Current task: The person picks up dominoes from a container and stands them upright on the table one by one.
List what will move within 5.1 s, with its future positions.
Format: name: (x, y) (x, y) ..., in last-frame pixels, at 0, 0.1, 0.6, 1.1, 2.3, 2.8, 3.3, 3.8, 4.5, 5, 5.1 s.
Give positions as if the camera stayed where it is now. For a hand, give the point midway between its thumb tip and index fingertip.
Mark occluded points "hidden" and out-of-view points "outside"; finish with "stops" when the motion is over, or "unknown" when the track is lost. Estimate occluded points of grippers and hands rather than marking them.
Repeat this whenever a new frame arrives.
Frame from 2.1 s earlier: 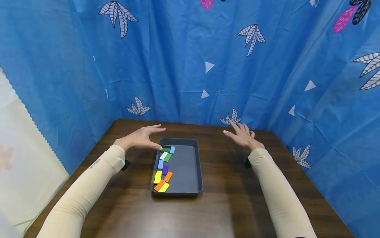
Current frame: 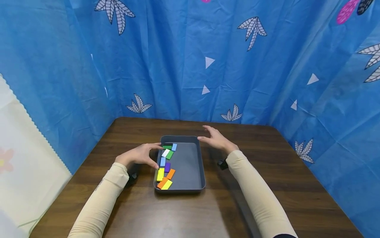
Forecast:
light blue domino: (174, 147) (174, 147) (174, 147) (174, 147) (174, 147) (174, 147) (174, 147) (175, 146) (179, 139) (182, 137) (183, 137)
right hand: (200, 132) (199, 132) (189, 135) (181, 140) (175, 148) (174, 148) (174, 149) (175, 148) (180, 140) (182, 138) (183, 138)

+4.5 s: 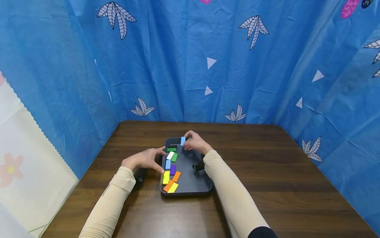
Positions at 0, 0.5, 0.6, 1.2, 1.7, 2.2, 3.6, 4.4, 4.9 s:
light blue domino: (183, 141) (186, 139) (186, 139) (202, 132) (215, 135) (221, 140) (221, 153) stops
right hand: (183, 142) (186, 140) (187, 139) (201, 134) (214, 138) (219, 143) (218, 156) stops

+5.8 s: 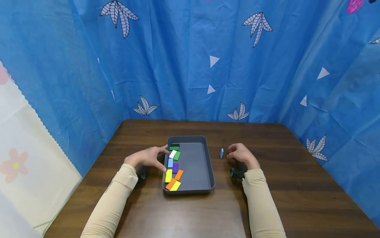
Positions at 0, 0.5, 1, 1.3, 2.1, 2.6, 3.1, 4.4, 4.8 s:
orange domino: (179, 175) (179, 175) (179, 175) (179, 175) (179, 175) (178, 175) (179, 176) (185, 155) (194, 142)
right hand: (228, 153) (214, 144) (194, 151) (184, 158) (177, 170) (179, 174) (181, 176) (188, 154) (198, 142)

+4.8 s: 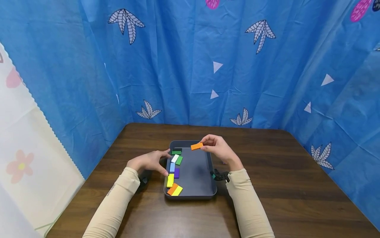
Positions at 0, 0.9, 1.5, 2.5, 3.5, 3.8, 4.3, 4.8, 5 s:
orange domino: (197, 146) (216, 138) (231, 143) (229, 156) (228, 159) stops
right hand: (200, 146) (221, 137) (233, 140) (230, 155) (228, 158) (228, 158) (228, 158) (231, 153) (230, 150)

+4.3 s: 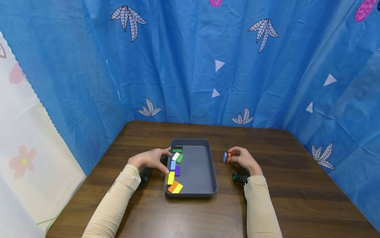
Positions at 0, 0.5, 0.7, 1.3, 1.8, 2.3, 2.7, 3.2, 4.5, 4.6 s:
right hand: (229, 157) (232, 152) (231, 149) (224, 143) (209, 144) (190, 144) (182, 148) (179, 151) (178, 160) (179, 160)

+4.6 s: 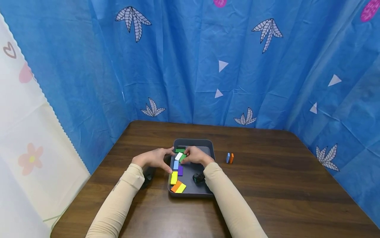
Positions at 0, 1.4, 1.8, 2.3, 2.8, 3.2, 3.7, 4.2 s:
green domino: (183, 158) (185, 156) (186, 156) (185, 154) (187, 148) (193, 141) (200, 139) (215, 138)
right hand: (182, 160) (183, 156) (183, 155) (183, 155) (186, 149) (192, 141) (200, 139) (215, 137)

